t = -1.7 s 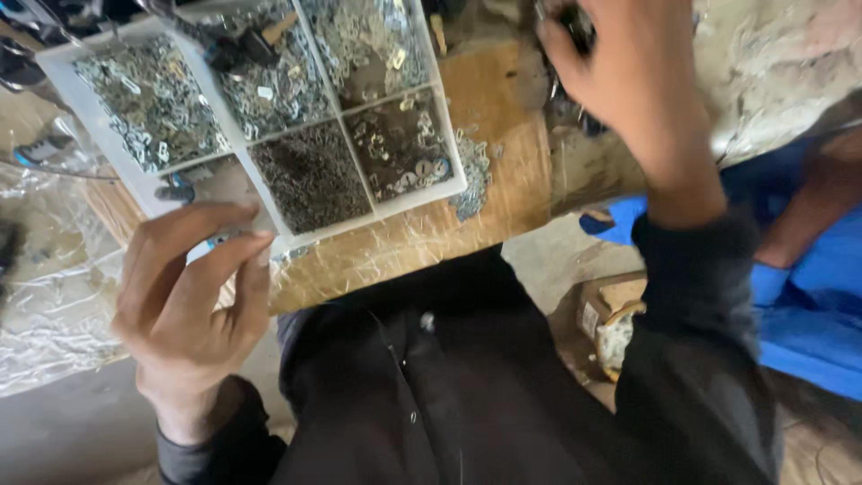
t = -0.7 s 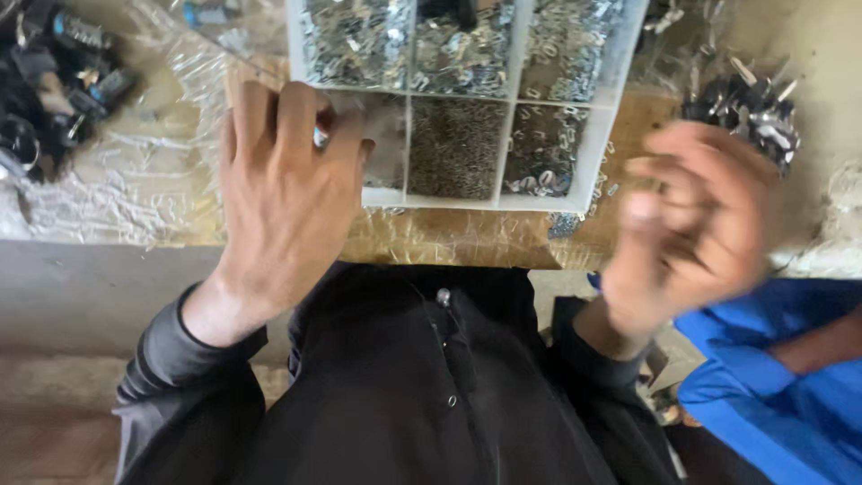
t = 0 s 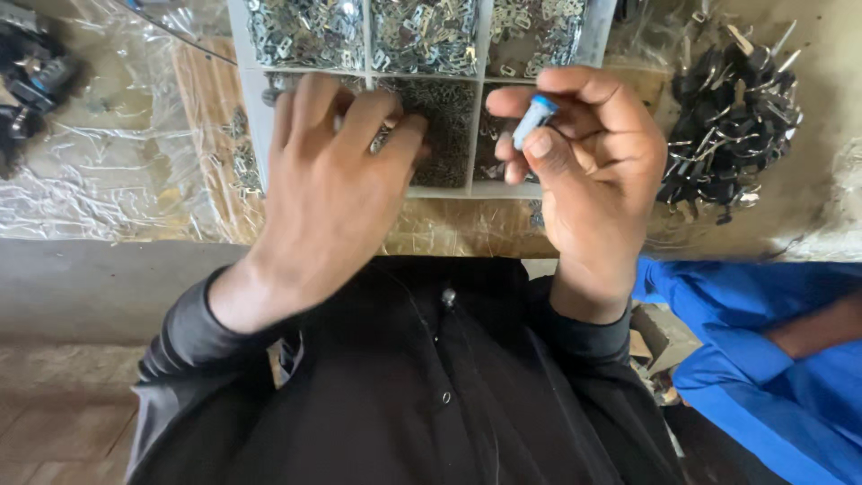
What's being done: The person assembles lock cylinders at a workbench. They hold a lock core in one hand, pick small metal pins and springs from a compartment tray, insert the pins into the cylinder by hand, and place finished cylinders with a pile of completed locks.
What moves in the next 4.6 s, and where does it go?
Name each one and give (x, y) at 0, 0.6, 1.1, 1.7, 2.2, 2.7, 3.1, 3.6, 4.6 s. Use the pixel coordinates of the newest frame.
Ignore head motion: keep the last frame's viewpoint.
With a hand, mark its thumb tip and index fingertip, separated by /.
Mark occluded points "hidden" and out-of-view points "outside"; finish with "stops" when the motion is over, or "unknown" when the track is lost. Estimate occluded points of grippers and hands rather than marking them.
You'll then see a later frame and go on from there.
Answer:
grey lock core with blue cap: (533, 121) (500, 141) (486, 154) (467, 164) (460, 161) (493, 141) (493, 145) (483, 151) (449, 230)
left hand: (412, 138)/(410, 118) (441, 164)/(434, 148) (451, 172)/(446, 146) (433, 177)/(432, 165) (422, 177)/(415, 172) (436, 150)/(442, 130) (420, 139)/(440, 110) (451, 169)/(449, 144) (431, 251)/(408, 241)
right hand: (531, 129)/(538, 93) (478, 170)/(515, 111) (475, 182)/(501, 145) (469, 178)/(479, 152) (469, 176)/(475, 145) (474, 171)/(511, 120) (473, 173)/(509, 131) (470, 171)/(498, 138) (440, 238)/(457, 211)

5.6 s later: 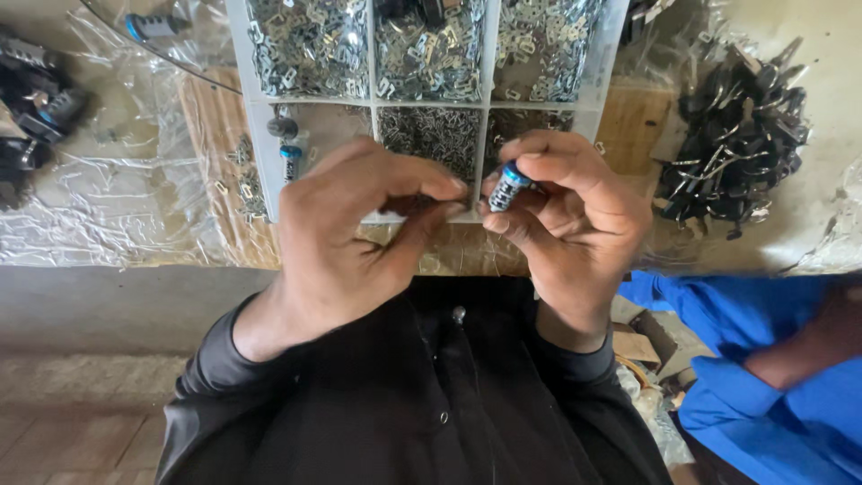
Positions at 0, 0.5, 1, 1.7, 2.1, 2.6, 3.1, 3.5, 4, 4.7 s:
grey lock core with blue cap: (506, 187) (483, 195) (512, 165) (491, 184) (491, 172) (495, 181) (512, 167) (499, 171) (493, 189) (496, 179)
left hand: (442, 203)/(447, 186) (439, 217)/(434, 213) (446, 175)/(447, 162) (466, 193)/(446, 164) (430, 174)/(438, 149) (462, 187)/(435, 170) (434, 156)/(430, 139) (448, 185)/(425, 156) (467, 202)/(430, 175) (458, 186)/(452, 165)
right hand: (488, 215)/(523, 167) (473, 220)/(499, 185) (488, 194)/(531, 144) (477, 207)/(504, 186) (475, 199)/(506, 157) (476, 197)/(513, 173) (486, 197)/(532, 141) (476, 194)/(519, 162) (471, 204)/(518, 186) (484, 201)/(518, 166)

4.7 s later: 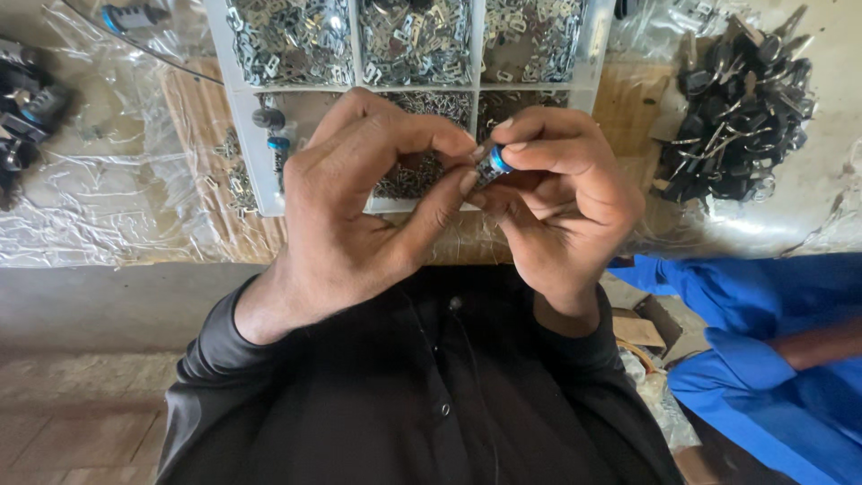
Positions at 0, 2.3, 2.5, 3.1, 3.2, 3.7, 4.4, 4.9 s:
grey lock core with blue cap: (490, 164) (554, 317) (550, 291) (625, 237) (626, 241) (526, 305) (468, 315) (477, 321)
pair of black-headed keys on a ring: hidden hidden (457, 235) (585, 228) (575, 228) stops
left hand: (450, 172)/(442, 151) (561, 183)/(584, 165) (410, 271)/(431, 252) (512, 261)/(528, 253) (504, 256)/(520, 246) (390, 276)/(400, 272) (437, 254)/(415, 204) (414, 285)/(412, 282)
right hand: (479, 187)/(512, 149) (534, 329)/(573, 311) (531, 312)/(567, 296) (591, 255)/(649, 240) (590, 257)/(649, 242) (512, 327)/(550, 297) (460, 333)/(481, 304) (473, 334)/(487, 304)

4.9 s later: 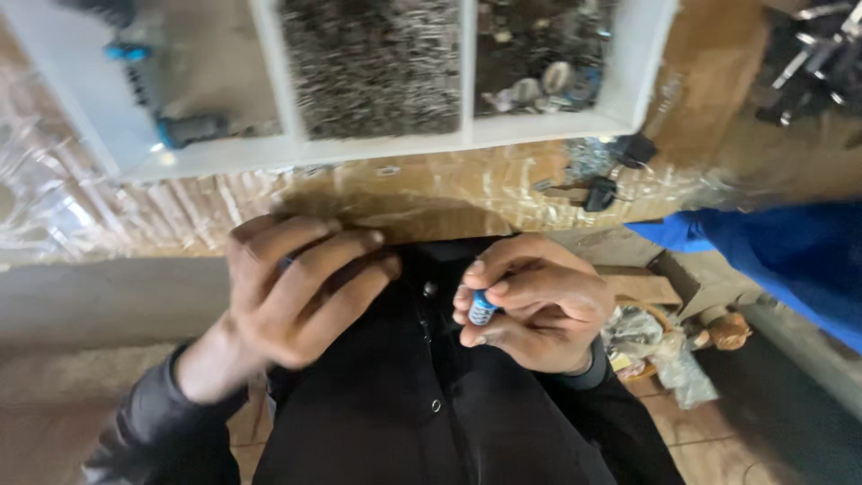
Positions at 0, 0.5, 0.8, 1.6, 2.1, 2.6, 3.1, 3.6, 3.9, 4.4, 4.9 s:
grey lock core with blue cap: (481, 307) (503, 295) (501, 295) (472, 326) (530, 299) (478, 280) (444, 281) (390, 323) (473, 292) (471, 291) (461, 288)
left hand: (394, 265)/(389, 261) (493, 320)/(509, 316) (480, 308)/(502, 301) (467, 333)/(479, 282) (403, 325)/(424, 308) (363, 260)/(377, 257) (408, 292)/(408, 292) (379, 340)/(383, 294) (379, 256)/(386, 234) (388, 227)/(359, 155) (386, 236)/(377, 186)
right hand: (477, 324)/(494, 285) (503, 317)/(516, 276) (492, 327)/(507, 283) (482, 361)/(492, 327) (514, 333)/(554, 279) (462, 313)/(486, 261) (430, 325)/(451, 273) (411, 370)/(406, 330) (464, 323)/(481, 274) (465, 326)/(483, 274) (456, 321)/(474, 272)

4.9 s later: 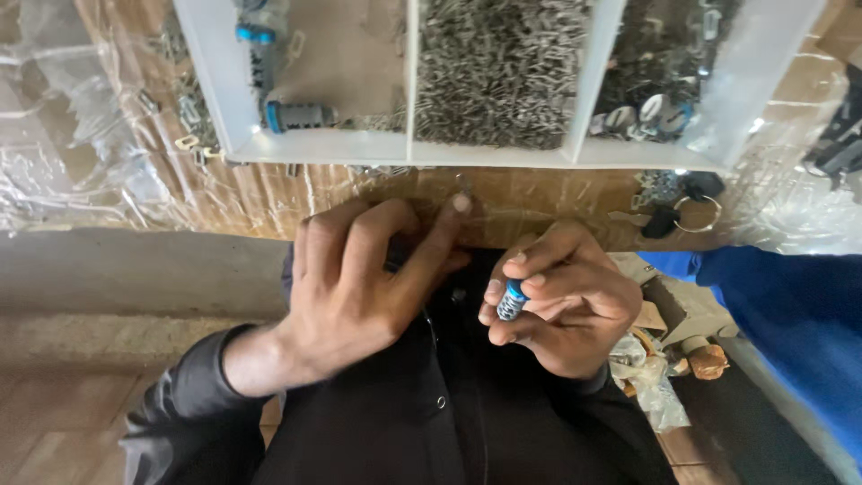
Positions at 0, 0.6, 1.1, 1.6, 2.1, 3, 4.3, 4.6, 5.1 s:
grey lock core with blue cap: (512, 299) (506, 294) (457, 298) (496, 319) (500, 293) (472, 288) (461, 302) (503, 298) (480, 292)
left hand: (443, 240)/(447, 191) (487, 304)/(500, 298) (444, 320)/(465, 301) (431, 246)/(459, 234) (480, 315)/(491, 300) (356, 296)/(370, 270) (344, 225)/(306, 175) (342, 225)/(333, 226) (291, 226)/(302, 222)
right hand: (501, 331)/(529, 285) (507, 326)/(521, 274) (457, 329)/(459, 282) (487, 349)/(510, 305) (492, 327)/(511, 274) (457, 321)/(479, 268) (465, 338)/(468, 279) (499, 335)/(513, 275) (467, 324)/(485, 268)

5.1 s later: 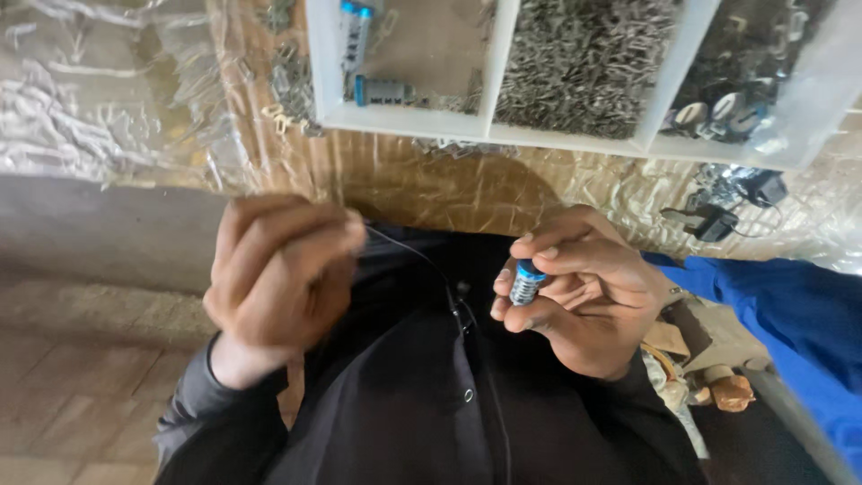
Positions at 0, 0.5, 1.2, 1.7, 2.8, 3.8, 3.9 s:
grey lock core with blue cap: (527, 282) (534, 281) (615, 351) (702, 253) hidden hidden hidden
pair of black-headed keys on a ring: (741, 209) (741, 209) (741, 209) (683, 306) hidden hidden hidden
grey lock core with blue cap: hidden hidden hidden hidden hidden (743, 72) (721, 79)
left hand: (351, 202)/(366, 197) (400, 217)/(413, 211) (600, 358)/(658, 316) (611, 245)/(641, 201) unknown
right hand: (510, 313)/(535, 258) (521, 315)/(551, 251) (620, 376)/(632, 323) (710, 262)/(710, 238) (658, 304)/(719, 228) (780, 91)/(795, 24) (723, 105)/(768, 34)

